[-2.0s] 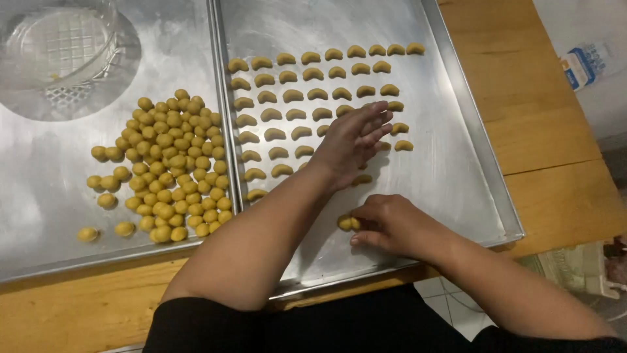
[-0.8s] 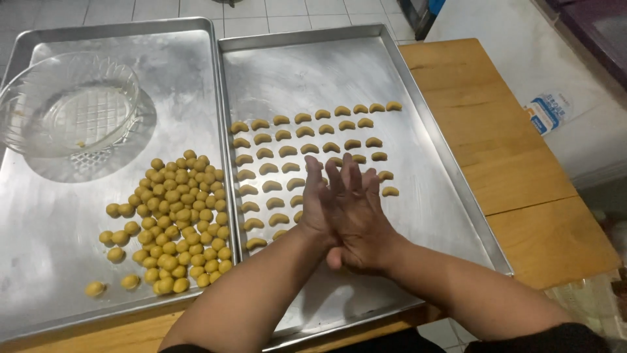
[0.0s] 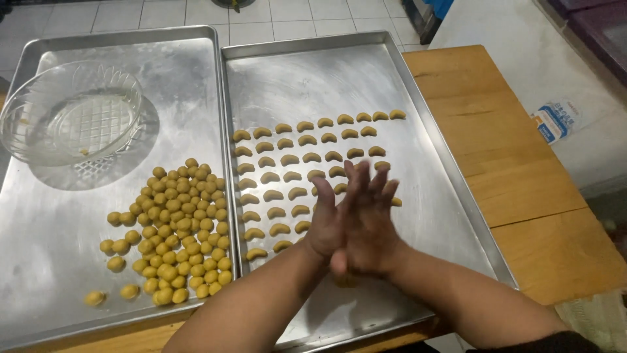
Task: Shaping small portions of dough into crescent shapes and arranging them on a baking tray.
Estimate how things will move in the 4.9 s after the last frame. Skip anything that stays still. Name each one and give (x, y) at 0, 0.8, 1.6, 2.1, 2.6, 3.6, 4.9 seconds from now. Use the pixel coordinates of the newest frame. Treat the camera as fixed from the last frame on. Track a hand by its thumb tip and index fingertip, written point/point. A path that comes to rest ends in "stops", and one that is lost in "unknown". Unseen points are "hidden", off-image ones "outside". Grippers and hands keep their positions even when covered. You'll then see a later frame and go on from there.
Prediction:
yellow dough piece: hidden hidden (360, 223) (394, 168) (420, 128) hidden (412, 110)
left hand: (320, 188)/(389, 166) (317, 178)/(383, 149) (309, 181)/(368, 168) (388, 174)/(386, 167) (379, 173)/(366, 163) (385, 172)/(376, 159) (365, 159)/(363, 149)
right hand: (325, 274)/(341, 176) (340, 207)/(380, 145) (355, 238)/(357, 211) (384, 219)/(382, 213) (417, 129)/(421, 128) (394, 121)/(396, 112) (383, 141)/(381, 143)

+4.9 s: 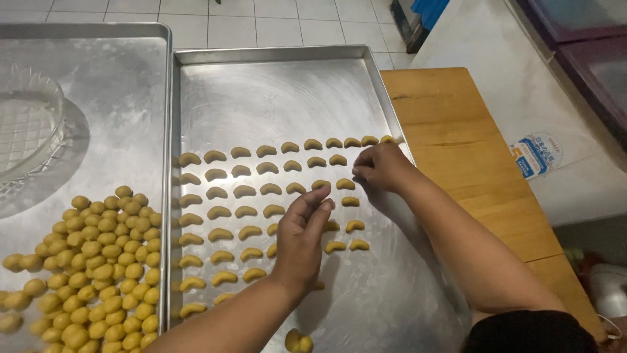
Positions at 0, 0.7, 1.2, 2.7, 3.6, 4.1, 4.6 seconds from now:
yellow dough piece: (306, 344) (306, 344) (306, 344) (306, 344) (315, 293) hidden hidden
left hand: (328, 204)/(329, 188) (318, 197)/(321, 185) (314, 192)/(319, 180) (325, 203)/(329, 192) (280, 221)/(332, 215) (210, 218)/(285, 215) (211, 256)/(326, 223)
right hand: (355, 170)/(354, 172) (344, 188)/(345, 179) (353, 212)/(354, 201) (369, 284)/(368, 266) (307, 309)/(311, 276) outside/(242, 256) (284, 237)/(322, 186)

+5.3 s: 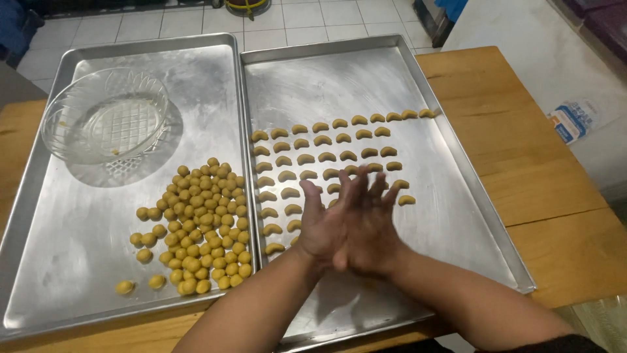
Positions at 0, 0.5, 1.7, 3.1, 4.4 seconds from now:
yellow dough piece: hidden hidden (350, 226) (435, 127) (424, 124)
left hand: (298, 187)/(375, 169) (306, 222)/(371, 167) (298, 180)/(369, 163) (391, 184)/(379, 168) (384, 180)/(384, 168)
right hand: (328, 274)/(343, 178) (347, 209)/(385, 144) (375, 218)/(371, 146) (433, 128)/(438, 124) (428, 126)/(424, 119)

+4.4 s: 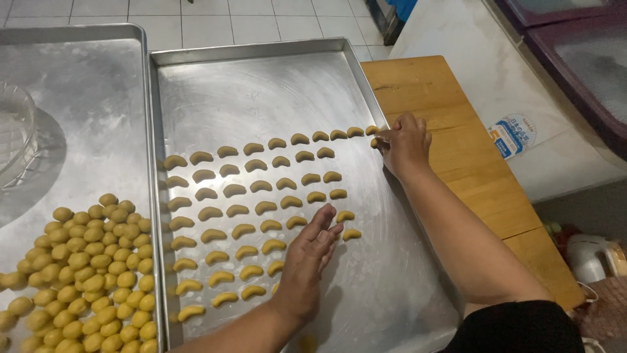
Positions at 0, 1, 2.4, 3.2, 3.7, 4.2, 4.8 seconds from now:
yellow dough piece: (308, 343) (321, 343) hidden hidden hidden hidden hidden
left hand: (327, 231)/(329, 206) (328, 220)/(355, 222) (247, 218)/(308, 214) (238, 239)/(333, 201) (254, 226)/(309, 209) (236, 246)/(344, 195) (252, 289)/(328, 190)
right hand: (379, 143)/(375, 136) outside/(307, 341) outside/(287, 232) outside/(292, 244) (293, 310)/(326, 194) (314, 277)/(351, 174) (284, 307)/(314, 204)

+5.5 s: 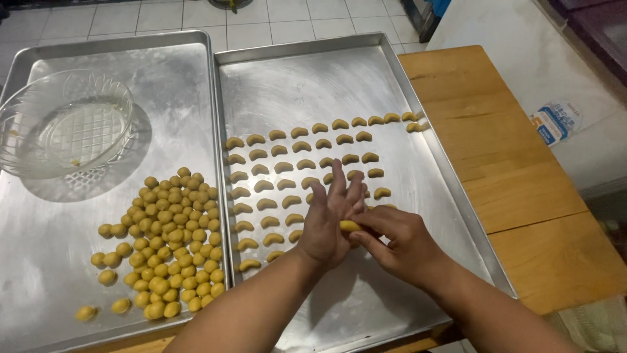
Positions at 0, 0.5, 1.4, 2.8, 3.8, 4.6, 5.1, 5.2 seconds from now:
yellow dough piece: (349, 227) (351, 220) (380, 131) (382, 136) stops
left hand: (305, 180)/(338, 157) (337, 188)/(326, 167) (327, 178)/(321, 156) (331, 176)/(324, 161) (109, 223)/(119, 204) (118, 221)/(143, 196) (137, 246)/(173, 237) (148, 251)/(188, 232)
right hand: (350, 234)/(347, 219) (351, 226)/(345, 218) (380, 133)/(388, 145) (421, 130)/(418, 123) (225, 205)/(215, 194) (191, 208)/(179, 197) (170, 352)/(138, 254) (195, 342)/(163, 253)

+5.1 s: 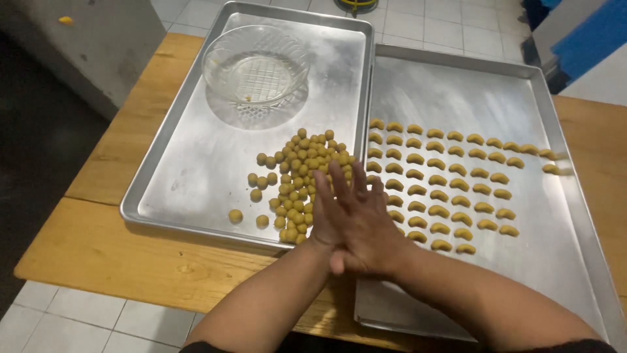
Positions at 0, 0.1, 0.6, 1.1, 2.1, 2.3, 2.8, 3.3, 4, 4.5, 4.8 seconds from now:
yellow dough piece: hidden hidden hidden hidden hidden hidden (458, 249) (489, 245) (530, 163) stops
left hand: (308, 173)/(352, 174) (319, 180)/(367, 174) (402, 217)/(484, 198) (415, 281)/(489, 189) (456, 229)/(501, 175) (438, 212)/(491, 184) (405, 195)/(446, 190) (492, 202)/(477, 183) (489, 212)/(468, 185) (484, 202)/(460, 182) (469, 195)/(454, 176)
right hand: (328, 261)/(323, 177) (351, 261)/(353, 181) (428, 255)/(467, 171) (417, 313)/(449, 210) (442, 254)/(490, 187) (446, 252)/(482, 182) (448, 261)/(458, 235) (476, 251)/(479, 238) (527, 161)/(533, 159) (525, 160)/(528, 161) (558, 149)/(558, 152)

